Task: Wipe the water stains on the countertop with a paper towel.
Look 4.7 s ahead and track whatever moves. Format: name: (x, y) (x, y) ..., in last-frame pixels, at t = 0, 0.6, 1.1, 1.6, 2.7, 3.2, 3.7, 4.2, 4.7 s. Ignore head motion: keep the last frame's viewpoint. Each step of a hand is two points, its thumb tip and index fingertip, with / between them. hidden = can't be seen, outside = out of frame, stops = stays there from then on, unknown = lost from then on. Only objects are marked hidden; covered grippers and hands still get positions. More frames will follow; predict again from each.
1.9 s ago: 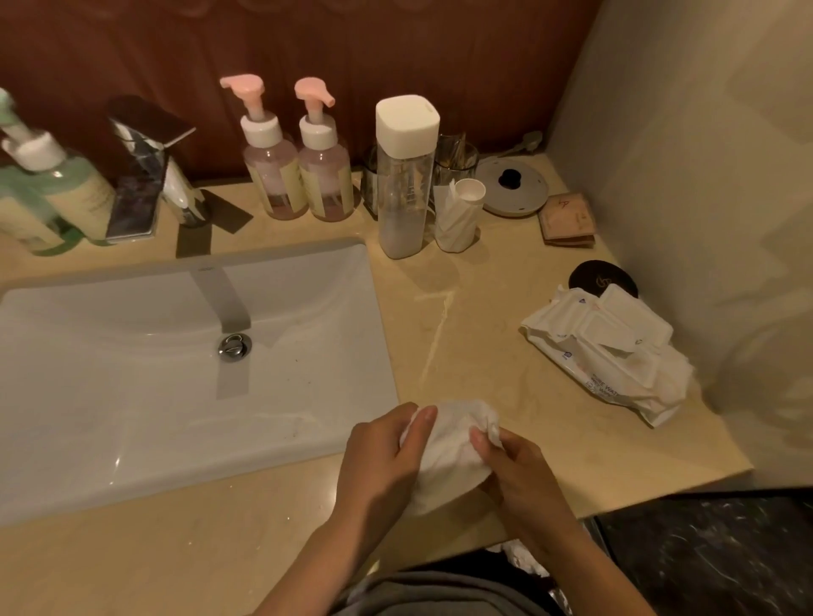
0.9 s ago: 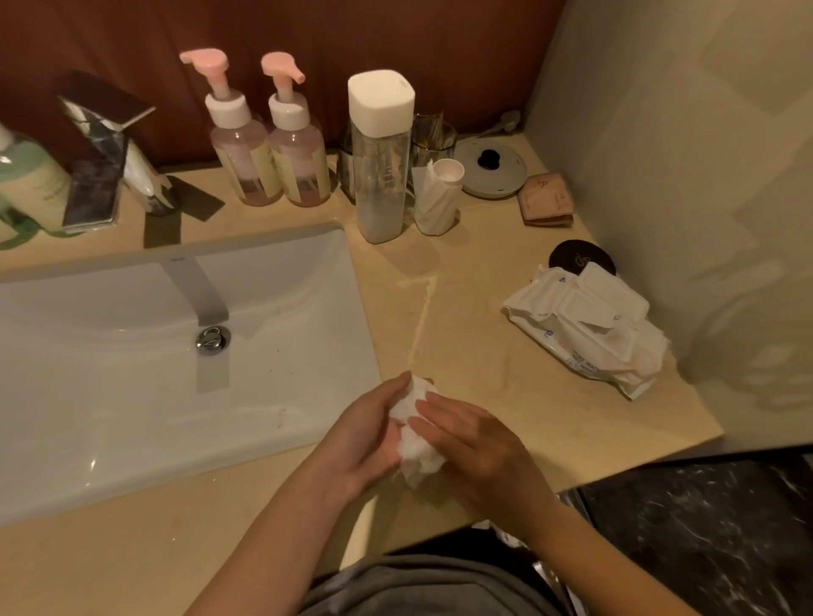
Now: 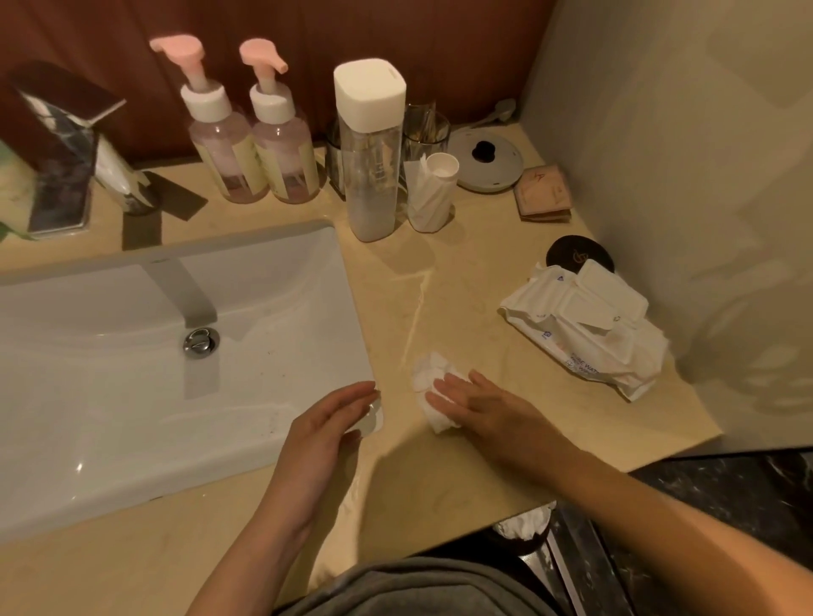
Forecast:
white paper towel: (438, 389) (390, 338) (440, 381) (391, 261) (413, 383) (375, 514) (483, 409) (360, 558) (643, 436)
left hand: (361, 402)/(380, 384) (336, 403)/(357, 382) (330, 403)/(350, 382) (299, 417)/(321, 393) (302, 441)/(307, 461) (292, 430)/(312, 456) (282, 425)/(312, 442) (292, 426)/(313, 443) (294, 431)/(311, 444)
right hand: (458, 412)/(432, 390) (418, 356)/(382, 320) (468, 400)/(432, 377) (410, 284)/(385, 251) (436, 420)/(411, 369) (414, 566)/(377, 525) (494, 461)/(482, 404) (403, 545)/(357, 538) (668, 465)/(659, 422)

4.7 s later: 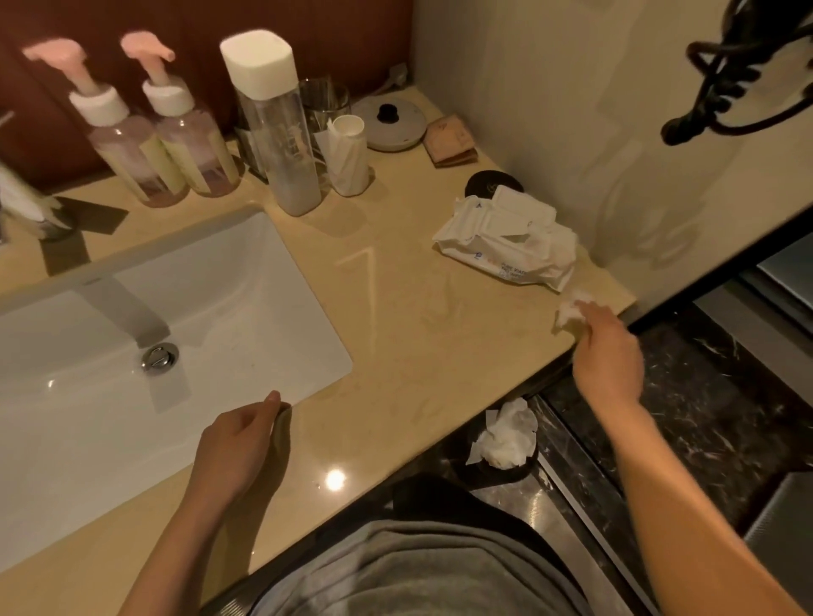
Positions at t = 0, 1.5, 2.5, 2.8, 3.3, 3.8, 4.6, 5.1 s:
white paper towel: (573, 314) (598, 293) (464, 389) (554, 310) (437, 404) (505, 298) (523, 307) (416, 337)
left hand: (271, 390)/(291, 402) (356, 359)/(344, 348) (362, 364)/(348, 348) (364, 368)/(349, 347) (365, 371)/(347, 346) (357, 371)/(359, 360) (363, 363)/(349, 348) (356, 362)/(356, 351)
right hand: (596, 329)/(582, 299) (616, 296)/(608, 290) (485, 399)/(468, 393) (567, 320)/(559, 313) (472, 442)/(444, 421) (498, 315)/(503, 284) (527, 334)/(517, 301) (412, 369)/(404, 339)

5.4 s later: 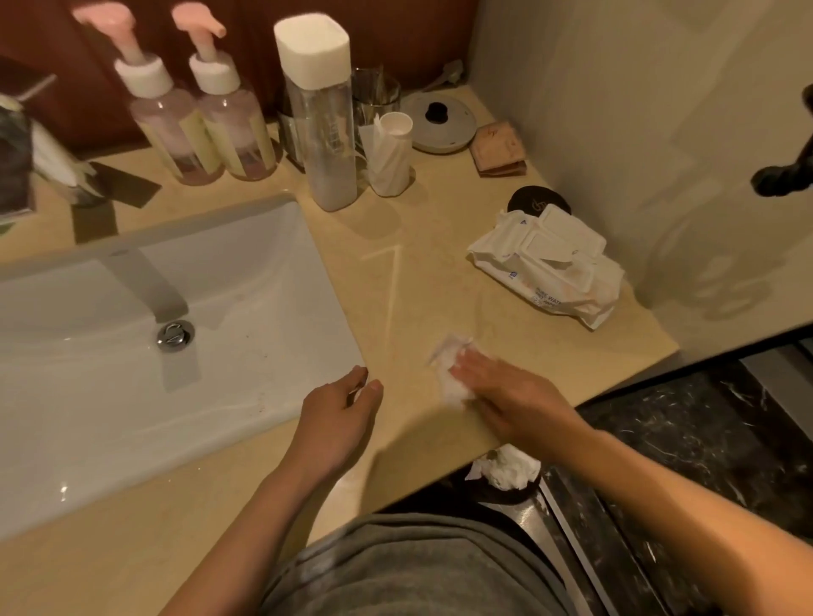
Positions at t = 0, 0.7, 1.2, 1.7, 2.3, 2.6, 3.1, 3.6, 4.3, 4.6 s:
white paper towel: (455, 368) (381, 329) (403, 284) (378, 260) (381, 397) (327, 441) (113, 553) outside (79, 612) (195, 567)
left hand: (374, 375)/(363, 355) (383, 382)/(371, 365) (381, 378)/(367, 350) (375, 376)/(364, 357) (370, 391)/(379, 377) (309, 441)/(301, 410) (82, 602)/(106, 542) outside outside/(85, 596) (230, 592)/(199, 538)
right hand: (472, 396)/(452, 364) (407, 359)/(380, 335) (438, 313)/(405, 291) (402, 288)/(371, 258) (412, 436)/(383, 416) (350, 493)/(330, 480) (134, 611)/(124, 571) (31, 591)/outside (139, 466)/(104, 484) (168, 427)/(130, 442)

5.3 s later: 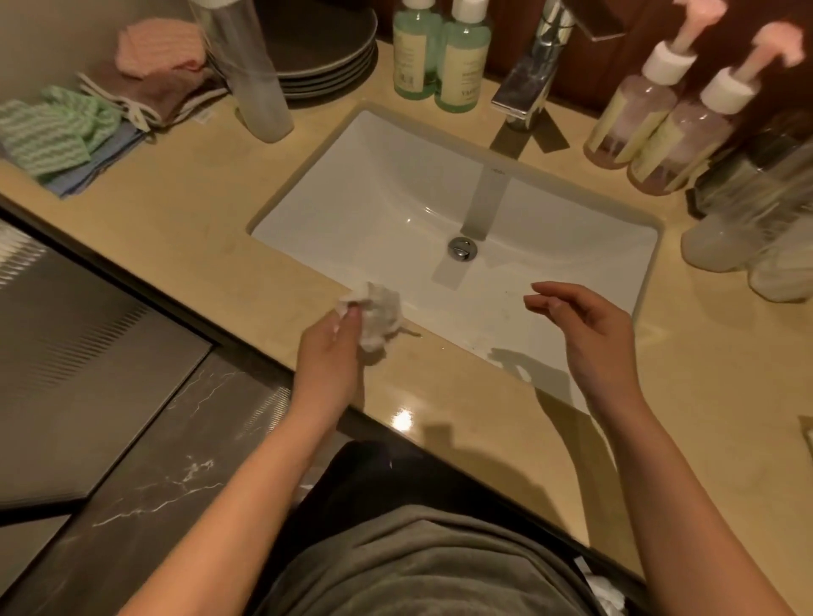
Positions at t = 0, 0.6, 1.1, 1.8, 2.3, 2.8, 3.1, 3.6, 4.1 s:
white paper towel: (373, 318) (410, 331) (467, 380) (437, 364) (418, 355) (405, 263) (311, 316) (264, 305) (363, 322)
left hand: (354, 302)/(383, 311) (416, 350)/(425, 305) (475, 398)/(492, 376) (417, 376)/(445, 344) (388, 372)/(417, 337) (290, 345)/(307, 314) (203, 311)/(223, 286) (204, 292)/(225, 272) (198, 260)/(215, 239)
right hand: (551, 300)/(533, 286) (551, 321)/(532, 306) (501, 337)/(481, 320) (467, 353)/(467, 360) (435, 342)/(414, 345) (415, 273)/(414, 266) (325, 353)/(308, 317) (293, 357)/(255, 308) (368, 365)/(353, 323)

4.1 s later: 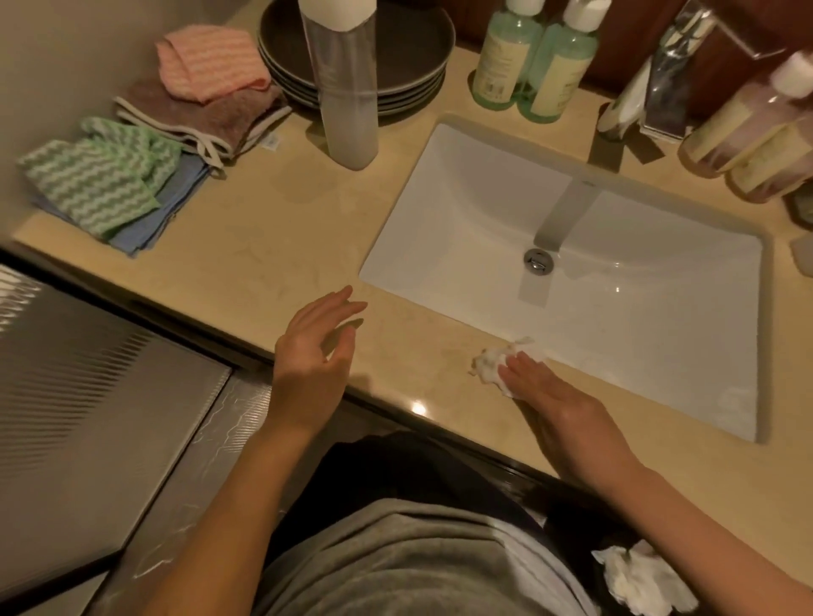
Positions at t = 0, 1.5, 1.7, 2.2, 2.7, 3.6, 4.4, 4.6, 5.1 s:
white paper towel: (507, 367) (385, 384) (442, 395) (331, 279) (304, 311) (298, 296) (320, 347) (350, 257) (277, 253)
left hand: (348, 328)/(370, 303) (242, 288)/(258, 264) (237, 284)/(250, 260) (256, 273)/(271, 248) (197, 272)/(205, 243) (197, 303)/(163, 287) (195, 305)/(145, 292) (199, 305)/(146, 292) (191, 308)/(148, 294)
right hand: (518, 412)/(500, 370) (410, 410)/(384, 384) (465, 423)/(438, 389) (338, 300)/(330, 278) (336, 331)/(306, 316) (340, 318)/(294, 304) (373, 350)/(313, 348) (388, 270)/(345, 256) (283, 278)/(267, 267)

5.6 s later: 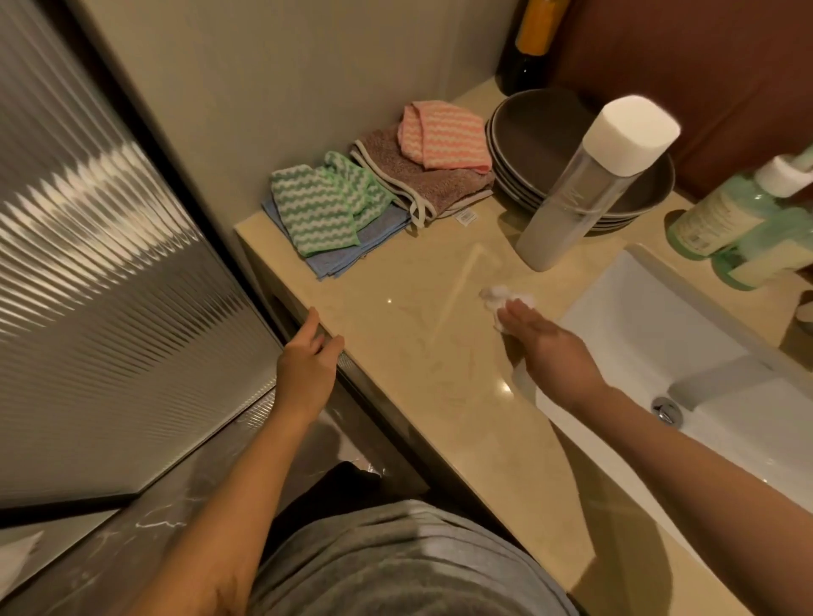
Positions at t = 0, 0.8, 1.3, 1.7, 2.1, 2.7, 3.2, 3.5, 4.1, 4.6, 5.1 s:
white paper towel: (507, 306) (407, 320) (443, 227) (341, 282) (351, 338) (442, 421) (577, 564) outside outside outside outside
left hand: (342, 334)/(310, 306) (319, 327)/(305, 303) (323, 340)/(311, 311) (313, 339)/(305, 313) (306, 326)/(295, 294) (381, 360)/(400, 337) (477, 426)/(514, 420) (571, 558)/(610, 563) outside outside outside
right hand: (526, 355)/(500, 317) (430, 357)/(408, 335) (442, 248)/(435, 242) (348, 311)/(328, 284) (377, 384)/(345, 343) (443, 466)/(432, 419) (550, 609)/(564, 556) outside outside outside outside

